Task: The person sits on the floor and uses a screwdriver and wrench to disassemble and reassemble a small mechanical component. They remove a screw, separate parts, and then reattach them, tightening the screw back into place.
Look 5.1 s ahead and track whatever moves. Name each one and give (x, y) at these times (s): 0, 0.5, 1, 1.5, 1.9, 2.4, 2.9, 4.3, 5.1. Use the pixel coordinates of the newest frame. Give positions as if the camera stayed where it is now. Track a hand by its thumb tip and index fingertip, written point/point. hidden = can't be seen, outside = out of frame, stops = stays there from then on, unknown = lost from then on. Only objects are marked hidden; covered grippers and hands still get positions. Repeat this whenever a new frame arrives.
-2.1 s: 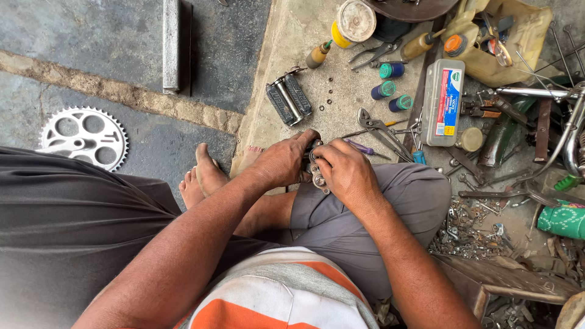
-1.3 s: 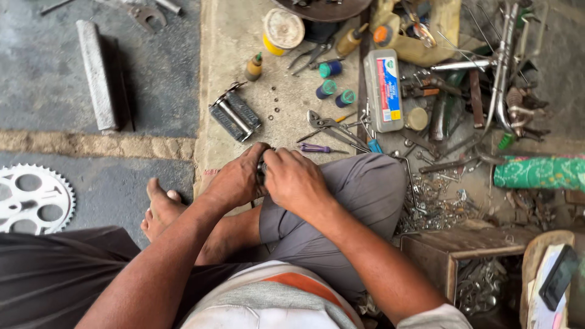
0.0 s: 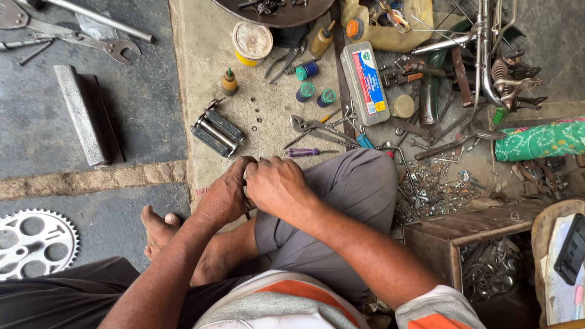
black bicycle pedal with crank arm: (248, 195) (255, 186) (254, 193) (250, 194) (250, 192) (253, 187) (258, 186) (257, 186) (252, 184)
long ring spanner: hidden (350, 109) (366, 78) (291, 147) (267, 139) (288, 163) (293, 199) (295, 174) (309, 184)
left hand: (258, 201)/(249, 161) (241, 184)/(235, 166) (252, 186)/(253, 178) (248, 190)/(251, 178) (252, 207)/(242, 148) (253, 203)/(245, 166) (254, 204)/(244, 169) (258, 199)/(243, 157) (238, 204)/(221, 171)
right hand: (251, 180)/(259, 176) (347, 116)/(350, 115) (367, 76)/(365, 68) (264, 174)/(253, 168) (260, 181)/(246, 179) (260, 182)/(249, 176) (255, 187)/(254, 175) (259, 183)/(252, 173) (283, 178)/(277, 168)

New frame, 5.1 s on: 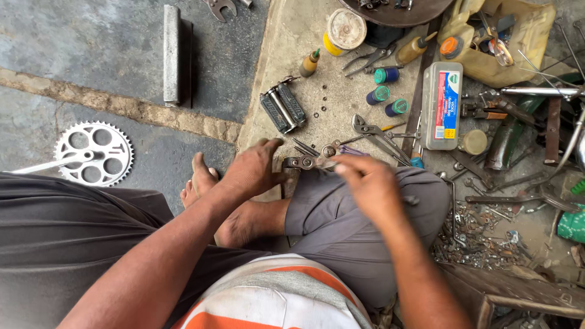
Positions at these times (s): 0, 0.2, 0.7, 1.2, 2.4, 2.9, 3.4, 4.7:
long ring spanner: (365, 181) (348, 189) (350, 172) (334, 109) (348, 137) (349, 133) (406, 131) (390, 129)
purple-handled screwdriver: (353, 152) (353, 152) (353, 152) (353, 152) (353, 152) (353, 152) (353, 152) (337, 141)
left hand: (286, 177)/(280, 142) (302, 175)/(301, 150) (298, 170)/(297, 154) (298, 183)/(283, 148) (302, 186)/(293, 144) (303, 184)/(297, 147) (305, 183)/(295, 142) (305, 183)/(297, 142)
right hand: (341, 166)/(337, 155) (318, 169)/(317, 158) (315, 170)/(311, 158) (321, 148)/(308, 139) (315, 162)/(314, 155) (315, 155)/(319, 151) (375, 137)/(379, 132) (330, 147)/(344, 125)

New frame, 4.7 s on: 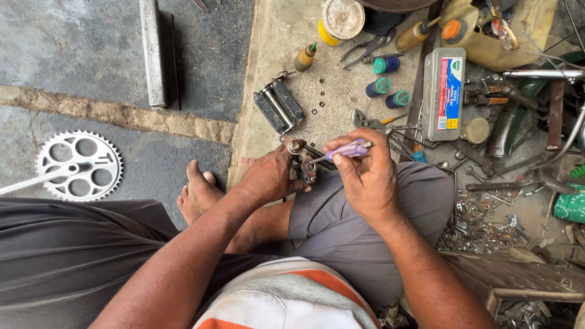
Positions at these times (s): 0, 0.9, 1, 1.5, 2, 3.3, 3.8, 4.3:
black bicycle pedal with crank arm: (303, 163) (302, 163) (302, 164) (294, 171) (296, 173) (313, 168) (307, 172) (303, 173)
long ring spanner: (409, 140) (409, 140) (409, 140) (409, 140) hidden (396, 134) (370, 147) (342, 121)
purple-handled screwdriver: (344, 152) (338, 160) (336, 162) (329, 163) (331, 164) (332, 151) stops
left hand: (309, 191)/(298, 147) (307, 192)/(299, 147) (306, 192)/(299, 145) (286, 174)/(286, 137) (283, 169)/(291, 134) (313, 191)/(325, 146) (312, 187)/(323, 148) (308, 187)/(312, 150)
right hand: (336, 158)/(351, 135) (334, 167)/(343, 150) (332, 167)/(340, 150) (339, 168)/(324, 162) (357, 153)/(343, 150) (402, 128)/(397, 126) (332, 170)/(322, 159) (322, 167)/(312, 163)

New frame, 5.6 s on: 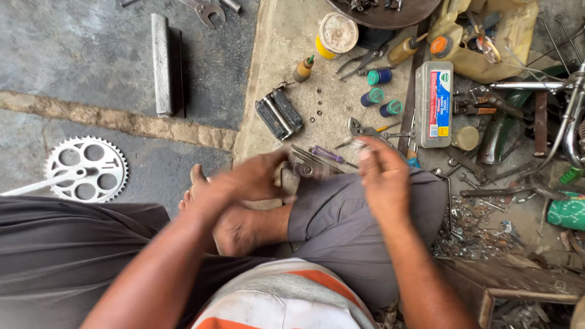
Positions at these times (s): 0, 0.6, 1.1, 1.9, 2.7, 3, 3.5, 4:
long ring spanner: (375, 169) (379, 185) (371, 184) (363, 173) (354, 149) (355, 158) (350, 183) (355, 173)
left hand: (291, 200)/(289, 165) (285, 189)/(287, 130) (300, 171)/(297, 167) (305, 180)/(309, 162) (312, 181)/(312, 166) stops
right hand: (360, 154)/(357, 142) (351, 164)/(352, 150) (342, 163)/(341, 151) (325, 176)/(319, 164) (317, 171)/(311, 163) stops

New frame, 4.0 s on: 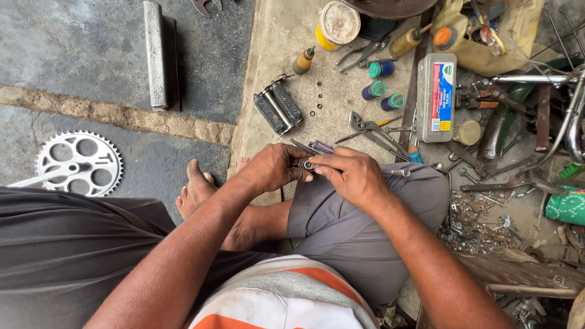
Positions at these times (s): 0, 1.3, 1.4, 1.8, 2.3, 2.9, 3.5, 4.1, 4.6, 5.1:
black bicycle pedal with crank arm: (303, 165) (298, 164) (298, 164) (313, 168) (264, 177) (270, 141) (281, 92) hidden hidden (171, 97)
long ring spanner: (357, 169) hidden hidden hidden hidden hidden hidden hidden hidden (292, 149)
left hand: (312, 180)/(314, 160) (288, 151)/(282, 144) (294, 146)/(289, 142) (320, 178)/(322, 155) (273, 176)/(269, 159) (183, 142)/(213, 138) (285, 176)/(280, 169) (212, 181)/(208, 184) (181, 145)/(184, 155) (189, 144)/(192, 154)
right hand: (318, 170)/(315, 160) (503, 173)/(512, 160) (534, 178)/(541, 166) (458, 181)/(464, 174) (319, 215)/(326, 204) (274, 186)/(281, 177) (403, 177)/(405, 156) (352, 211)/(348, 205) (382, 194)/(381, 188) (438, 179)/(443, 176)

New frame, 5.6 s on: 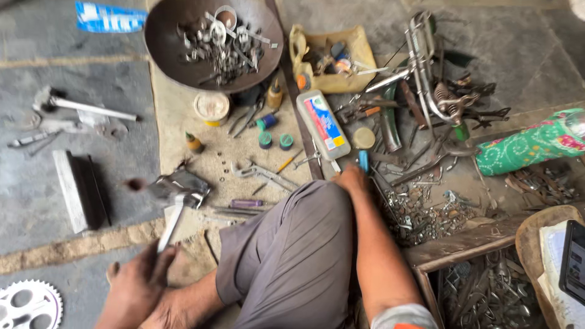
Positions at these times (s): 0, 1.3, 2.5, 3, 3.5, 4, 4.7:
black bicycle pedal with crank arm: (179, 188) (188, 199) (218, 223) (210, 216) (204, 224) (137, 214) (179, 242)
flat open-ended wrench: (336, 168) (245, 173) (195, 263) (241, 233) (238, 240) (221, 224) (176, 240)
left hand: (170, 249)/(158, 243) (174, 264)/(167, 263) (193, 282)/(191, 285) (180, 290)/(173, 281) (177, 295)/(173, 287) (106, 273)/(127, 297) (159, 263)/(169, 283)
right hand: (329, 171)/(344, 165) (259, 151)/(258, 147) (202, 263)/(194, 259) (246, 238)/(254, 223) (240, 248)/(258, 234) (232, 232)/(236, 227) (186, 248)/(182, 235)

